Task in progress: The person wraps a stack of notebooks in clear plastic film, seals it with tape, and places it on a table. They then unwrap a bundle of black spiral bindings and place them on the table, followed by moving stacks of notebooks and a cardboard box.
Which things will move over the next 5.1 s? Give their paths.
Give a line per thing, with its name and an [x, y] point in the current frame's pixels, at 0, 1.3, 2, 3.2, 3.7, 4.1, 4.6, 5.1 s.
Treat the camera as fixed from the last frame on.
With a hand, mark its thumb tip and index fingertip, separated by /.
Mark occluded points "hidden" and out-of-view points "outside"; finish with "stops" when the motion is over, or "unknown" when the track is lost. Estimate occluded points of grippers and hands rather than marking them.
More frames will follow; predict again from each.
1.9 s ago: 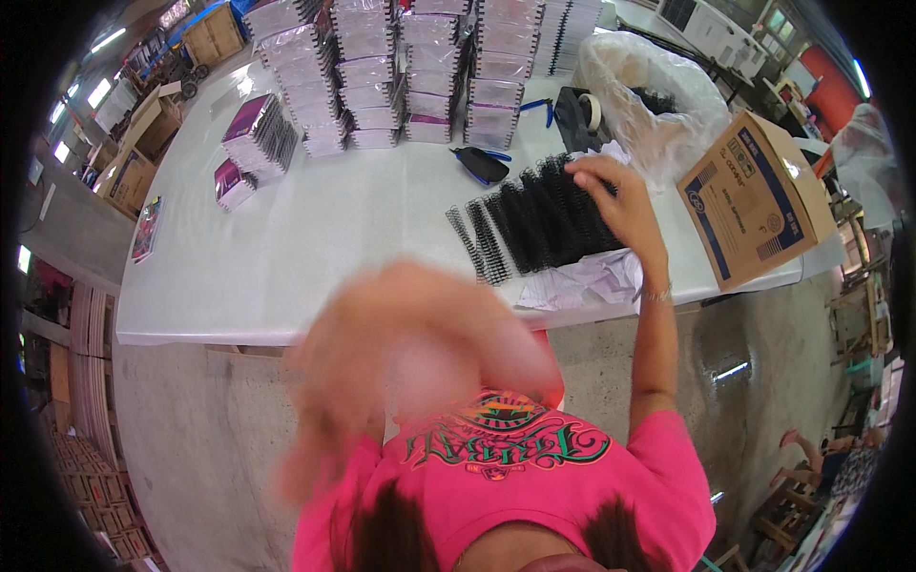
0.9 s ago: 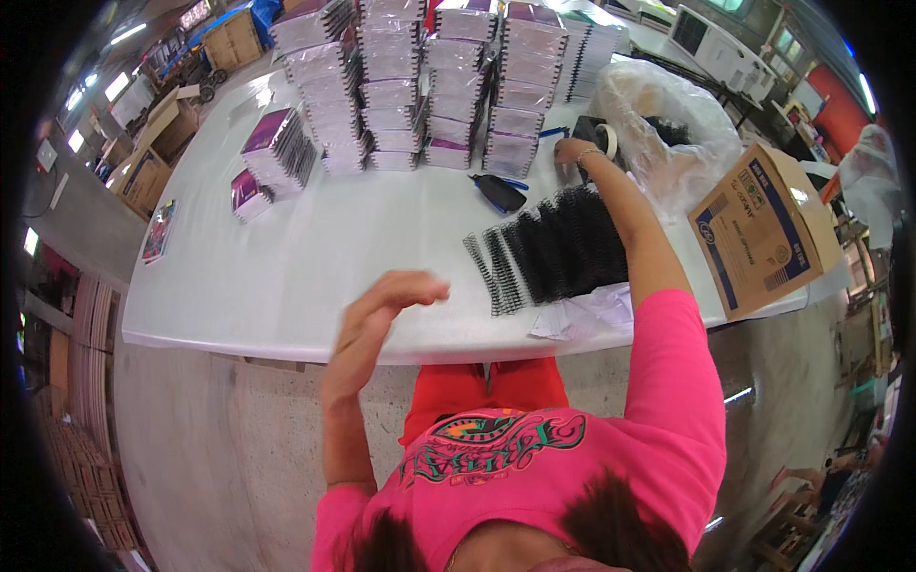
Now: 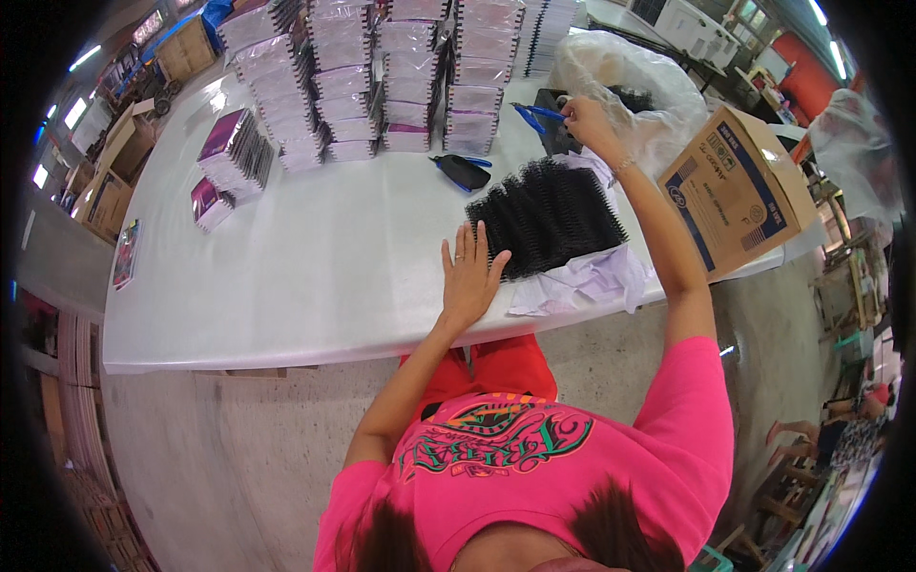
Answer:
blue-handled pliers: [535, 114] [419, 221] [430, 218] stops
medium stack of purple notebooks: [235, 152] [235, 152] [232, 153] [197, 188] [166, 223] stops
short stack of purple notebooks: [212, 203] [212, 203] [212, 203] [173, 233] [149, 272] stops
left hand: [507, 257]/[477, 224] [280, 227]/[251, 218] [268, 168]/[217, 181] [227, 204]/[185, 227] [195, 235]/[156, 267] [234, 175]/[192, 189] [318, 146]/[260, 140] [336, 140]/[276, 137]
right hand: [568, 118]/[565, 115] [443, 251]/[431, 242] [437, 307]/[423, 301] [436, 304]/[430, 297] [436, 308]/[426, 296] stops

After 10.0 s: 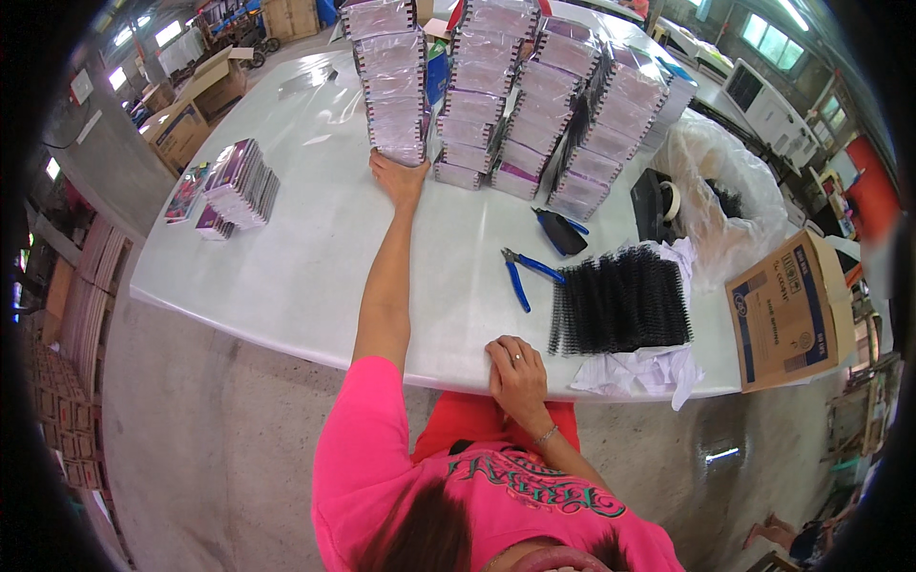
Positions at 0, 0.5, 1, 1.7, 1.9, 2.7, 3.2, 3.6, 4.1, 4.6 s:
stack of plastic-wrapped spiral notebooks: [394, 87] [353, 102] [282, 133] [257, 144] [254, 159] [289, 167] stops
left hand: [426, 159]/[372, 149] [396, 174]/[337, 169] [345, 188]/[284, 193] [324, 194]/[267, 198] [307, 207]/[248, 214] [177, 170]/[175, 166] [174, 186]/[177, 190] [196, 163]/[190, 177] [214, 177]/[197, 178] [307, 147]/[304, 121]

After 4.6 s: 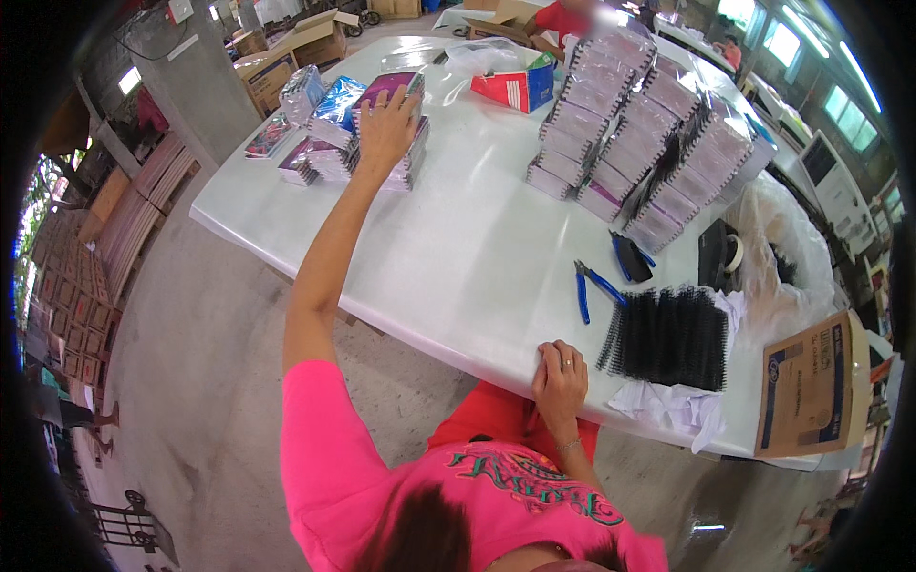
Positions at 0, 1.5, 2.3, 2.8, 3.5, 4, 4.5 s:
stack of plastic-wrapped spiral notebooks: [584, 113] [584, 113] [584, 113] [589, 105] [574, 105] [561, 104] [502, 101]
left hand: [412, 118]/[414, 93] [639, 98]/[560, 37] [562, 169]/[519, 133] [565, 180]/[545, 150] [545, 160]/[534, 148] [533, 161]/[520, 148] [483, 161]/[470, 153]
right hand: [547, 363]/[546, 347] [522, 315]/[520, 306] [550, 262]/[543, 256] [565, 176]/[592, 167] [551, 182]/[578, 161] [542, 185]/[568, 161] [500, 188]/[519, 157]

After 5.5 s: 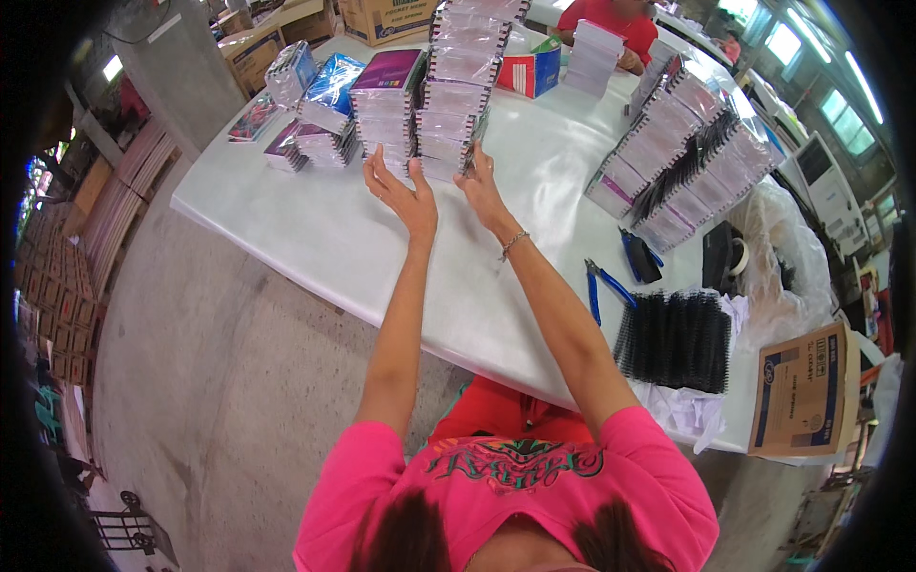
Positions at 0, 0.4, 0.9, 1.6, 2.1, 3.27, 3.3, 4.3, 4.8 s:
left hand: [414, 161]/[381, 148] [416, 174]/[382, 163] [406, 181]/[378, 174] [413, 178]/[391, 169] [414, 178]/[390, 169] [608, 164]/[596, 139] [609, 170]/[597, 141] [602, 189]/[596, 157] [608, 199]/[604, 150]
right hand: [454, 178]/[477, 142] [465, 165]/[485, 132] [503, 30]/[464, 44] unknown

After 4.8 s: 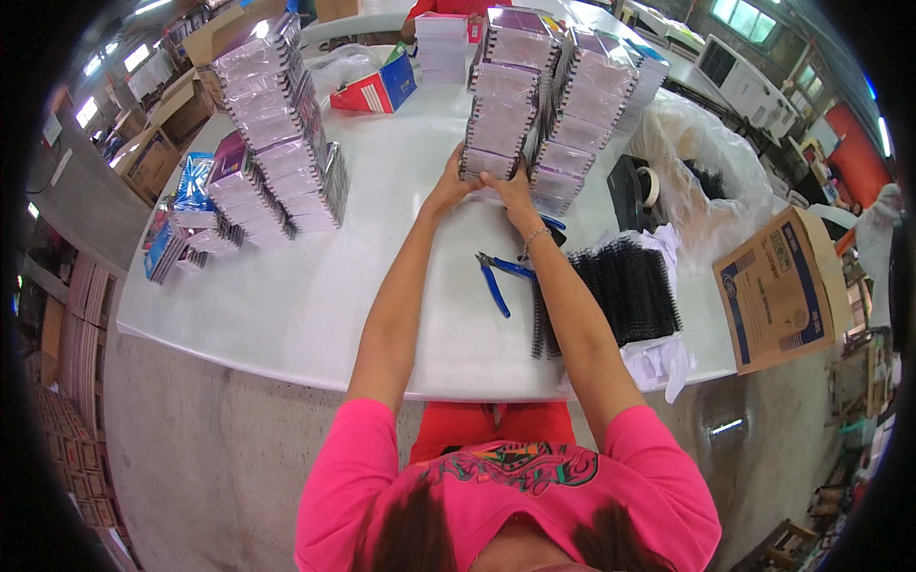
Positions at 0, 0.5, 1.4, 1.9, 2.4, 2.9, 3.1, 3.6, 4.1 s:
stack of plastic-wrapped spiral notebooks: [504, 109] [508, 110] [392, 175] [288, 238] [224, 254] [195, 261] [197, 258] [181, 257] [174, 249]
left hand: [489, 184]/[471, 137] [490, 184]/[467, 143] [406, 266]/[368, 232] [342, 323]/[292, 303] [295, 321]/[237, 329] [275, 314]/[214, 332] [278, 310]/[213, 330] [255, 307]/[190, 323] [238, 303]/[177, 312]
right hand: [482, 172]/[512, 149] [483, 177]/[510, 150] [398, 262]/[416, 217] [337, 317]/[347, 262] [282, 325]/[294, 264] [264, 326]/[270, 272] [268, 326]/[272, 274] [359, 313]/[351, 292] [467, 293]/[456, 275]

